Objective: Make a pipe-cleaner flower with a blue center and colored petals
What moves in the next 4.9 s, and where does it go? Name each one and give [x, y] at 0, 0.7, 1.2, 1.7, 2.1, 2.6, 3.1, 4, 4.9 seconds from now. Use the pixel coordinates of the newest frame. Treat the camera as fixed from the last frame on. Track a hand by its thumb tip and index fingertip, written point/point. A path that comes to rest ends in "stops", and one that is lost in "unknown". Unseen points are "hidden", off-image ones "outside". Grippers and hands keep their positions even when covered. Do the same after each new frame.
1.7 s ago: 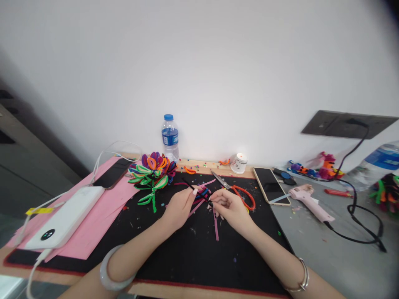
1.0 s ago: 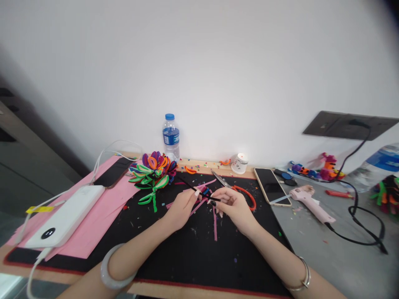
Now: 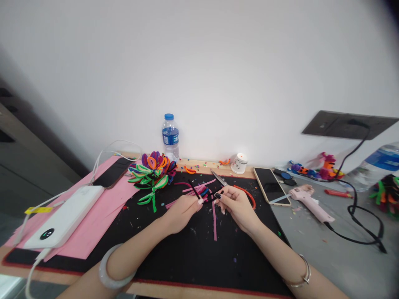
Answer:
black and pink pipe-cleaner bundle: [203, 201] [207, 212] [210, 205] [209, 201] [210, 201] [210, 200] [209, 201] [209, 198] [208, 197]
left hand: [202, 199]/[196, 214] [207, 221]/[194, 231] [208, 212]/[202, 219] [205, 207]/[200, 212] [204, 207]/[199, 211] [203, 205]/[203, 207] [202, 206]/[203, 211] [205, 202]/[204, 214] [204, 198]/[202, 210]
right hand: [219, 196]/[219, 199] [215, 204]/[218, 206] [220, 195]/[224, 199] [223, 192]/[227, 197] [223, 191]/[227, 196] [223, 190]/[226, 196] [223, 190]/[226, 196] [221, 192]/[224, 190] [217, 197]/[217, 193]

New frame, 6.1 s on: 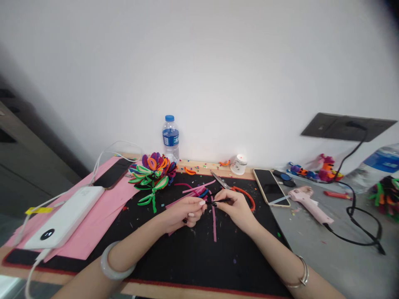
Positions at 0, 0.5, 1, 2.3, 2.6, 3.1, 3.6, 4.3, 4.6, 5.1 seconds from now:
black and pink pipe-cleaner bundle: [208, 203] [209, 209] [211, 216] [211, 227] [211, 227] [211, 225] [213, 231] [210, 219] [210, 214] [211, 212]
left hand: [205, 202]/[203, 211] [206, 208]/[203, 216] [209, 219]/[204, 227] [209, 230]/[202, 239] [210, 231]/[202, 239] [209, 224]/[201, 233] [211, 230]/[203, 239] [209, 220]/[203, 229] [210, 214]/[207, 226] [210, 213]/[209, 223]
right hand: [215, 204]/[217, 204] [213, 209]/[215, 208] [211, 217]/[212, 214] [211, 230]/[212, 225] [210, 231]/[213, 227] [212, 227]/[213, 223] [211, 234]/[216, 227] [207, 218]/[210, 223] [209, 211]/[212, 221] [211, 206]/[214, 218]

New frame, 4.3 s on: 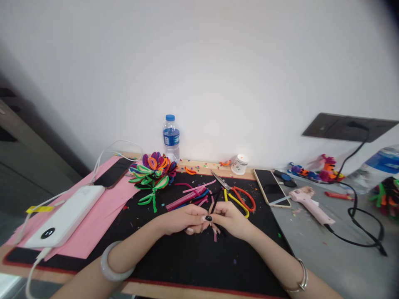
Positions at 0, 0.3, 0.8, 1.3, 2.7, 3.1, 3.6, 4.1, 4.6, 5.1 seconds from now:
black and pink pipe-cleaner bundle: [210, 219] [210, 214] [211, 212] [212, 209] [210, 210] [210, 208] [211, 212] [211, 218] [212, 216] [210, 221]
left hand: [209, 221]/[203, 229] [210, 214]/[207, 226] [210, 213]/[209, 223] [208, 209]/[206, 222] [208, 208]/[206, 218] [209, 209]/[207, 219] [210, 211]/[205, 220] [209, 220]/[204, 225] [210, 218]/[205, 226] [208, 221]/[203, 228]
right hand: [208, 218]/[210, 223] [209, 211]/[212, 221] [211, 206]/[214, 219] [213, 201]/[218, 213] [215, 209]/[211, 212] [212, 207]/[214, 217] [213, 211]/[217, 219] [216, 218]/[213, 225] [214, 212]/[221, 227] [214, 220]/[212, 224]

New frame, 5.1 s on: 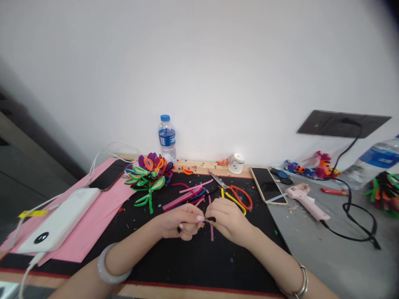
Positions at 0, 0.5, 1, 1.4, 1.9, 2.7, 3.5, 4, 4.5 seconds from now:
black and pink pipe-cleaner bundle: [205, 220] [204, 219] [207, 212] [206, 207] [205, 204] [198, 198] stops
left hand: [203, 220]/[199, 227] [203, 220]/[199, 231] [205, 215]/[203, 227] [205, 210]/[203, 223] [208, 208]/[207, 215] [198, 194]/[200, 194] [200, 195]/[198, 197] [199, 195]/[198, 195] [196, 194]/[201, 199]
right hand: [209, 219]/[208, 223] [208, 216]/[212, 228] [207, 209]/[213, 219] [209, 203]/[214, 214] [213, 200]/[215, 199] [221, 188]/[220, 190] [207, 209]/[208, 217] [211, 198]/[217, 209] [212, 197]/[218, 208]

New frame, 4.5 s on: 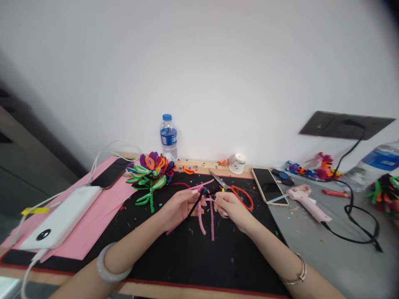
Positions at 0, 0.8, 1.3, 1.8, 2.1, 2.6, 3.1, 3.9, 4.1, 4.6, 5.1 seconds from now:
black and pink pipe-cleaner bundle: [201, 200] [205, 209] [198, 197] [199, 196] [200, 198] [202, 198] [201, 198] [201, 200] [202, 204] [202, 204] [203, 208]
left hand: [197, 194]/[202, 198] [207, 206]/[201, 212] [198, 190]/[192, 198] [199, 193]/[195, 199] [201, 195]/[197, 200] [201, 195]/[197, 203] [200, 194]/[195, 202] [203, 201]/[199, 205] [205, 206]/[200, 209] [205, 206]/[200, 212] [209, 211]/[202, 220]
right hand: [213, 197]/[220, 208] [215, 193]/[217, 207] [213, 205]/[214, 205] [209, 208]/[211, 215] [215, 203]/[219, 211] [216, 198]/[221, 207] [224, 188]/[221, 194] [216, 192]/[220, 203] [217, 192]/[220, 202] [214, 196]/[216, 198] [212, 197]/[214, 201]

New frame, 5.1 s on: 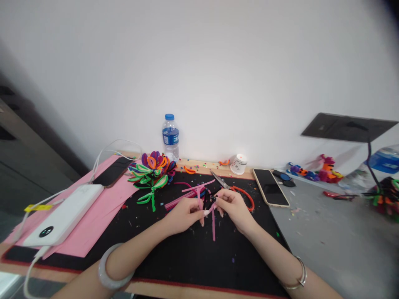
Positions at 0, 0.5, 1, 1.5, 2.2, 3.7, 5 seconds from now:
black and pink pipe-cleaner bundle: [204, 208] [205, 208] [205, 209] [208, 218] [207, 204] [207, 210] [203, 199]
left hand: [211, 211]/[203, 220] [210, 209]/[205, 217] [211, 212]/[205, 219] [213, 221]/[206, 226] [207, 204]/[204, 216] [207, 226]/[198, 235] [200, 197]/[206, 193]
right hand: [214, 197]/[216, 202] [218, 196]/[214, 195] [218, 201]/[216, 199] [216, 203]/[219, 208] [214, 199]/[212, 204] [206, 213]/[208, 216] [207, 194]/[208, 196]

